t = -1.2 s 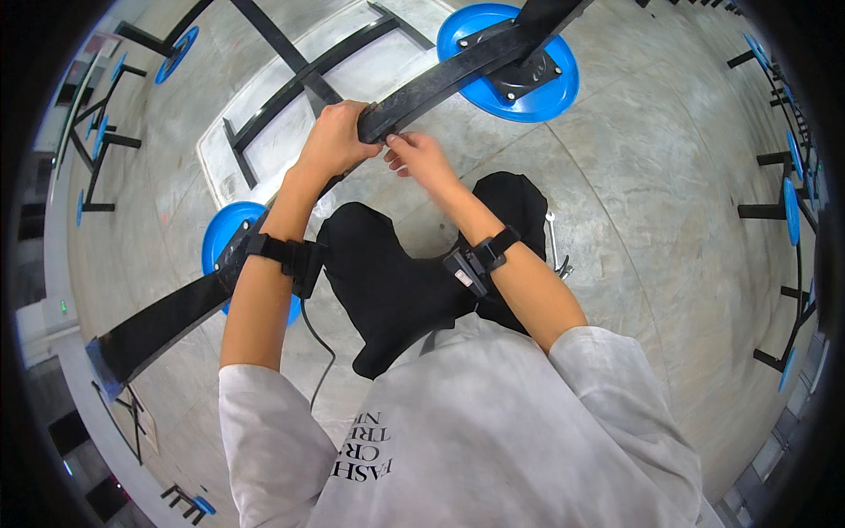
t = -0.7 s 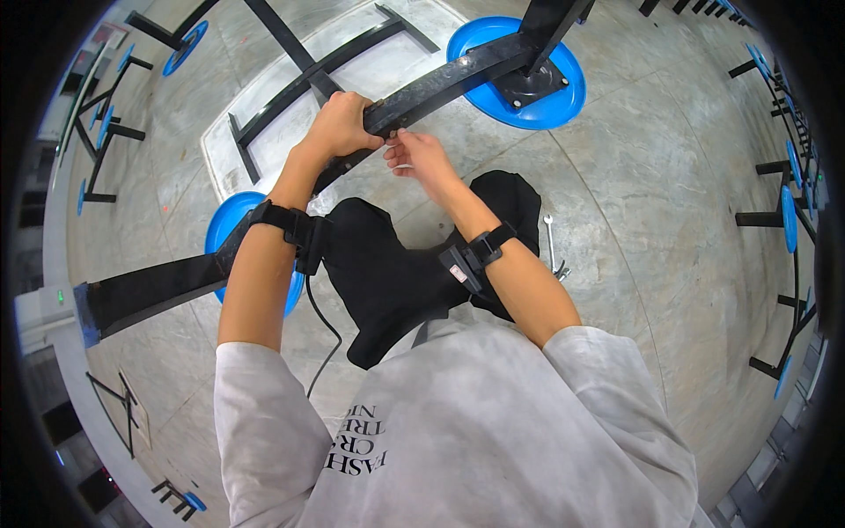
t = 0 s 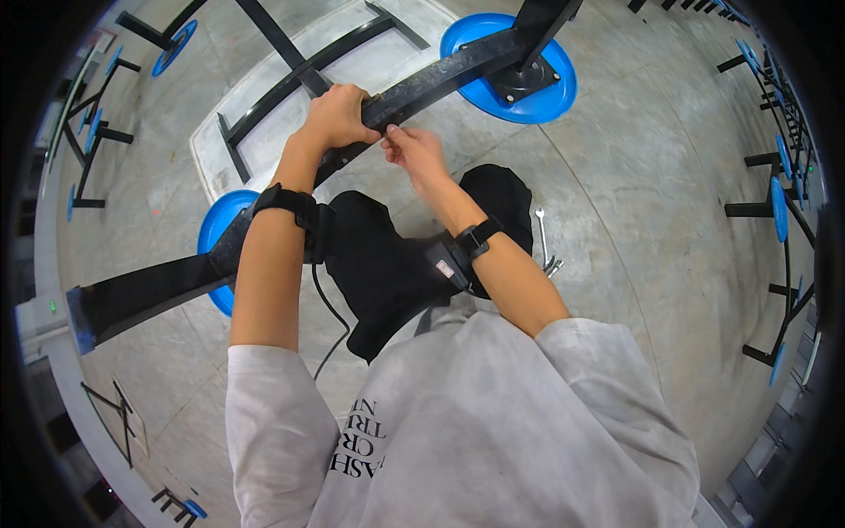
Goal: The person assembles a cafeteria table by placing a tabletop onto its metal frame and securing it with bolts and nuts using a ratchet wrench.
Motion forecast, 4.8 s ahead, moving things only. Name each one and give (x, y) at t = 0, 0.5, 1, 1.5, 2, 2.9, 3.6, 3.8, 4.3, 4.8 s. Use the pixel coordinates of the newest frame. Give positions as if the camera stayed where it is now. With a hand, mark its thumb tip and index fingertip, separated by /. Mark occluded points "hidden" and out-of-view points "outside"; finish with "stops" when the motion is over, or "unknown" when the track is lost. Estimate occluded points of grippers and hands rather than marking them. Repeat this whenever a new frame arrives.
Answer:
right hand: (395, 127)/(385, 139) (399, 125)/(390, 139) (399, 125)/(387, 141) (392, 139)/(388, 143) (345, 159)/(357, 136) (397, 127)/(390, 144) (389, 132)/(393, 138) stops

